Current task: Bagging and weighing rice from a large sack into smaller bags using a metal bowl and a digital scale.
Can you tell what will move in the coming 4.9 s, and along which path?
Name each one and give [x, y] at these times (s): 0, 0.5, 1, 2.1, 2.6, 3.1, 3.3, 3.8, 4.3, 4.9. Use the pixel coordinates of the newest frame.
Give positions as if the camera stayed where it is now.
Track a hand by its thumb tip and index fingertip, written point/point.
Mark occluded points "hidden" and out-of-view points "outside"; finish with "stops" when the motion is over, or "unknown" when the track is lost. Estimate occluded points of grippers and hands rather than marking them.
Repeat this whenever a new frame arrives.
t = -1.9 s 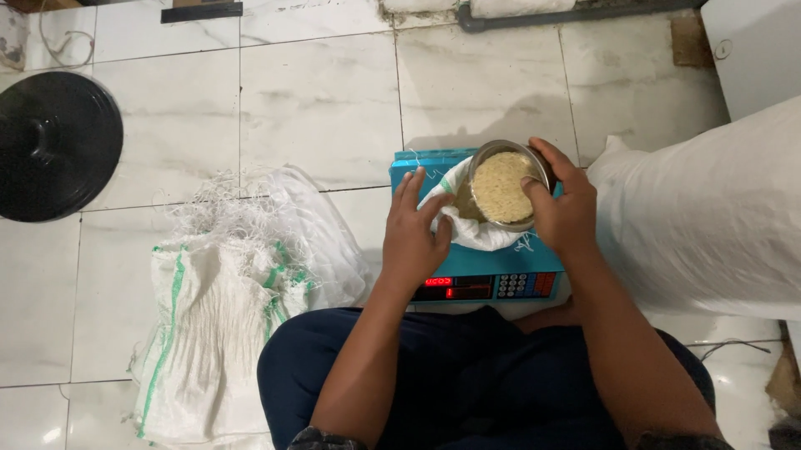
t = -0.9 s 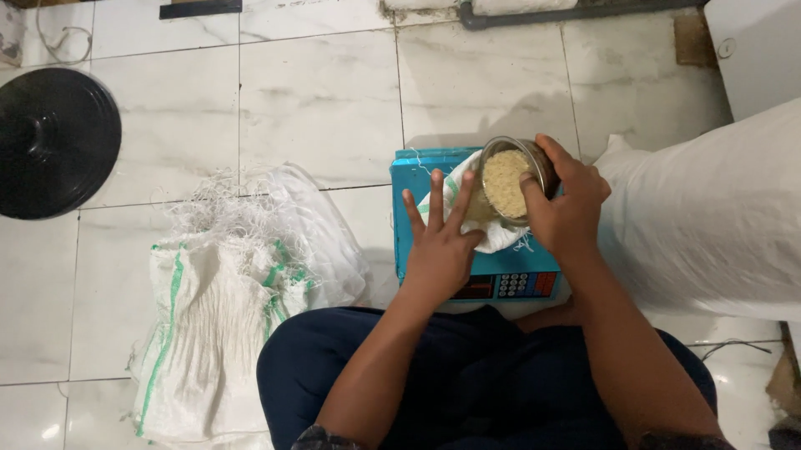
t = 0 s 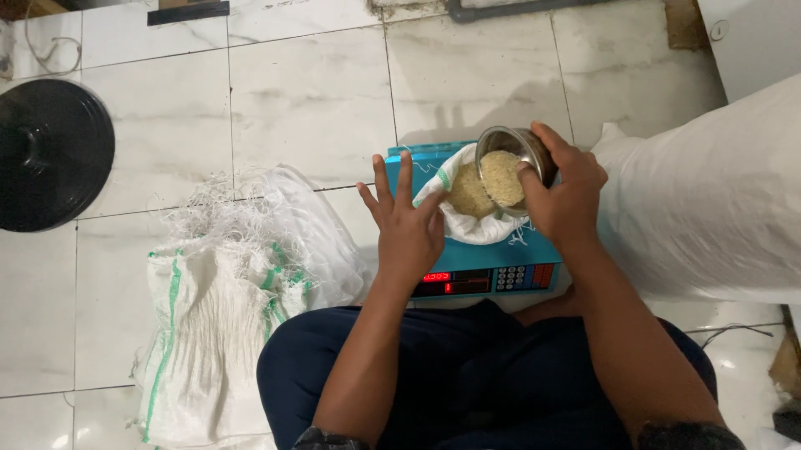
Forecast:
small metal bowl: [516, 169] [515, 169] [504, 174] hidden outside outside outside outside [531, 174] [516, 180]
small white green-striped rice bag: [471, 198] [473, 194] [470, 198] [488, 190] [492, 203] [485, 202] [489, 205] [484, 204] [468, 200] [469, 206]
left hand: [437, 209]/[446, 196] [437, 210]/[449, 196] [438, 211]/[450, 200] [487, 243]/[483, 234] [445, 226]/[462, 213] [442, 222]/[455, 218] [447, 222]/[458, 220] [426, 230]/[449, 215] [423, 211]/[437, 197] [432, 215]/[445, 202]
right hand: [525, 169]/[534, 126] [517, 172]/[530, 127] [508, 169]/[518, 125] unknown

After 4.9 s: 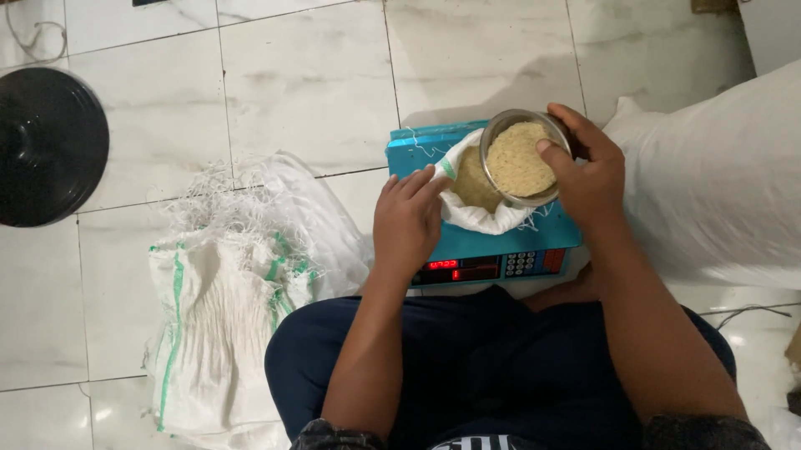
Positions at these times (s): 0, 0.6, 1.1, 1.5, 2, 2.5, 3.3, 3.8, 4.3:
small metal bowl: [527, 157] [532, 153] [527, 152] [530, 151] [537, 151] [522, 154] [531, 150] [526, 141] [511, 151]
right hand: [538, 145]/[553, 107] [543, 143]/[562, 103] [540, 140]/[558, 104] [539, 143]/[560, 103] [539, 143]/[560, 103] [535, 144]/[555, 105] [543, 140]/[566, 102] [517, 152]/[539, 108] [511, 165]/[535, 112]

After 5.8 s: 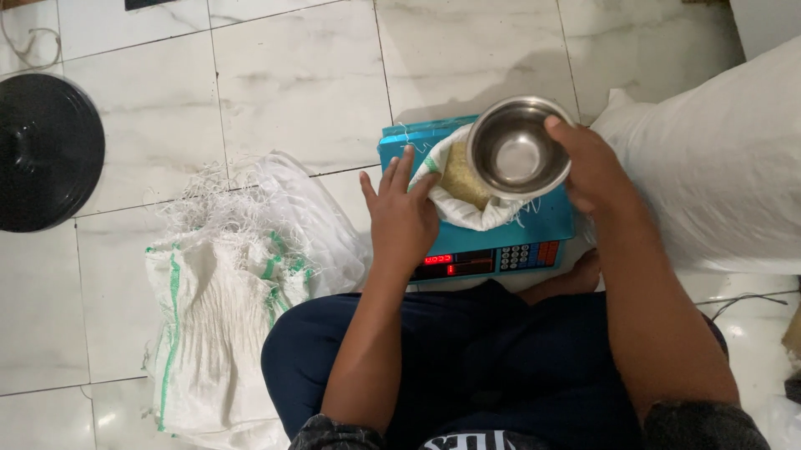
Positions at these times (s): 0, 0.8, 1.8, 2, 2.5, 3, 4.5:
small metal bowl: [521, 148] [504, 170] [567, 113] [561, 117] outside outside outside
small white green-striped rice bag: [466, 183] [450, 181] [485, 174] [486, 175] [489, 174] [500, 187] [498, 179]
left hand: [424, 200]/[439, 180] [425, 198]/[439, 187] [436, 203]/[450, 196] [431, 190]/[451, 186] [416, 194]/[435, 171] [460, 193]/[461, 181] [459, 217]/[475, 210]
right hand: [550, 115]/[535, 119] [524, 129]/[509, 124] [605, 96]/[576, 93] [604, 97]/[587, 91] outside/[792, 43] outside outside

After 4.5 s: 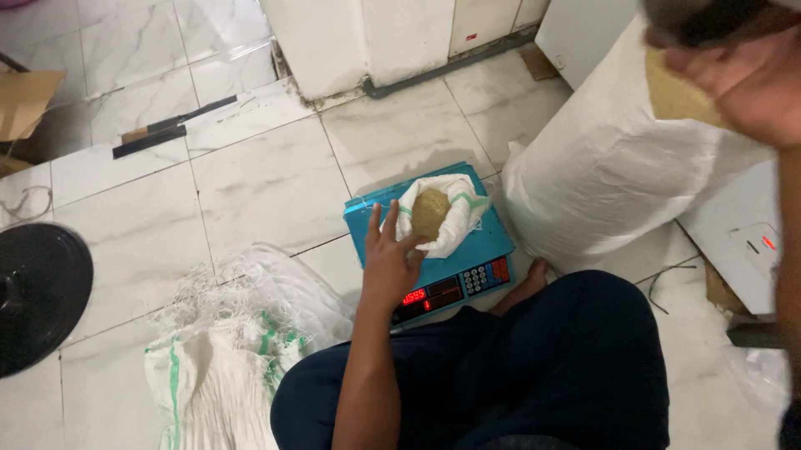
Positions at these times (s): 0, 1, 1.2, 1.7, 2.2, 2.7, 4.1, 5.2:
small metal bowl: [707, 18] [461, 183] [458, 188] stops
small white green-striped rice bag: [438, 214] [422, 218] stops
left hand: [417, 249]/[428, 241] [403, 230]/[411, 223] [400, 235]/[409, 226] [403, 248]/[420, 233] [429, 257]/[440, 249] [395, 232]/[405, 229] stops
right hand: [718, 11]/outside [471, 169]/[467, 146] [467, 177]/[461, 152] [464, 175]/[462, 154] [454, 179]/[453, 154] [454, 176]/[452, 154] [450, 167]/[452, 153] [451, 174]/[456, 153]

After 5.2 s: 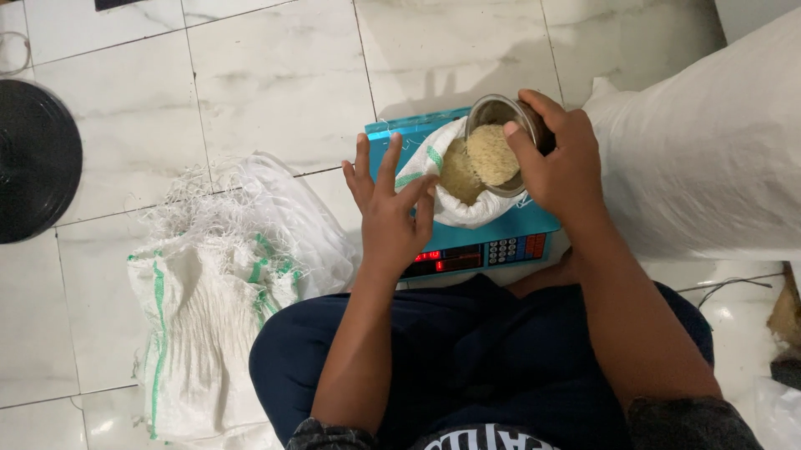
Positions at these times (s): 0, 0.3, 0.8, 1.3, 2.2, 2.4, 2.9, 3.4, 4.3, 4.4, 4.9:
small metal bowl: [508, 144] [511, 142] [511, 142] [515, 136] [515, 130] [518, 128] [540, 108] [514, 133] outside outside outside
small white green-striped rice bag: [457, 175] [460, 174] [459, 175] [465, 174] [466, 172] [466, 172] [473, 171] [468, 180] [474, 168] stops
left hand: [426, 190]/[439, 183] [422, 194]/[441, 188] [430, 191]/[440, 188] [426, 191]/[438, 188] [429, 191]/[439, 187] [434, 204]/[447, 191] [493, 218]/[501, 220] [423, 193]/[446, 176] [458, 227]/[467, 202] [442, 234]/[456, 211] [395, 227]/[396, 220]
right hand: [512, 123]/[527, 91] [517, 122]/[533, 90] [519, 126]/[530, 93] [514, 127]/[533, 87] [501, 141]/[521, 90] [501, 138]/[523, 88] [570, 98]/[588, 60] [537, 116]/[544, 77] outside unknown

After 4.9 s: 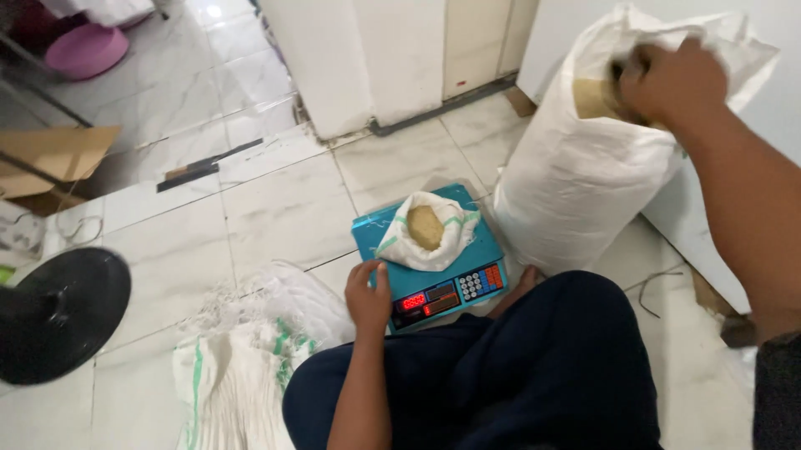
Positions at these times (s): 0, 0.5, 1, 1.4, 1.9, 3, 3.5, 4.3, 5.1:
small metal bowl: [630, 82] [675, 66] [676, 37] [488, 122] [452, 194] [448, 196] stops
left hand: [380, 266]/[381, 263] [387, 266]/[388, 262] [362, 249]/[365, 241] [383, 243]/[385, 232] [394, 241]/[398, 234] [397, 250]/[405, 241] [408, 245]/[409, 241] [398, 241]/[405, 234] [394, 240]/[404, 231]
right hand: [630, 58]/[635, 62] [707, 34]/[711, 47] outside/[658, 7] [522, 77]/[472, 94] [458, 177]/[460, 165] [456, 180]/[456, 165] [466, 170]/[454, 174] [449, 185]/[453, 168] [451, 176]/[452, 168]

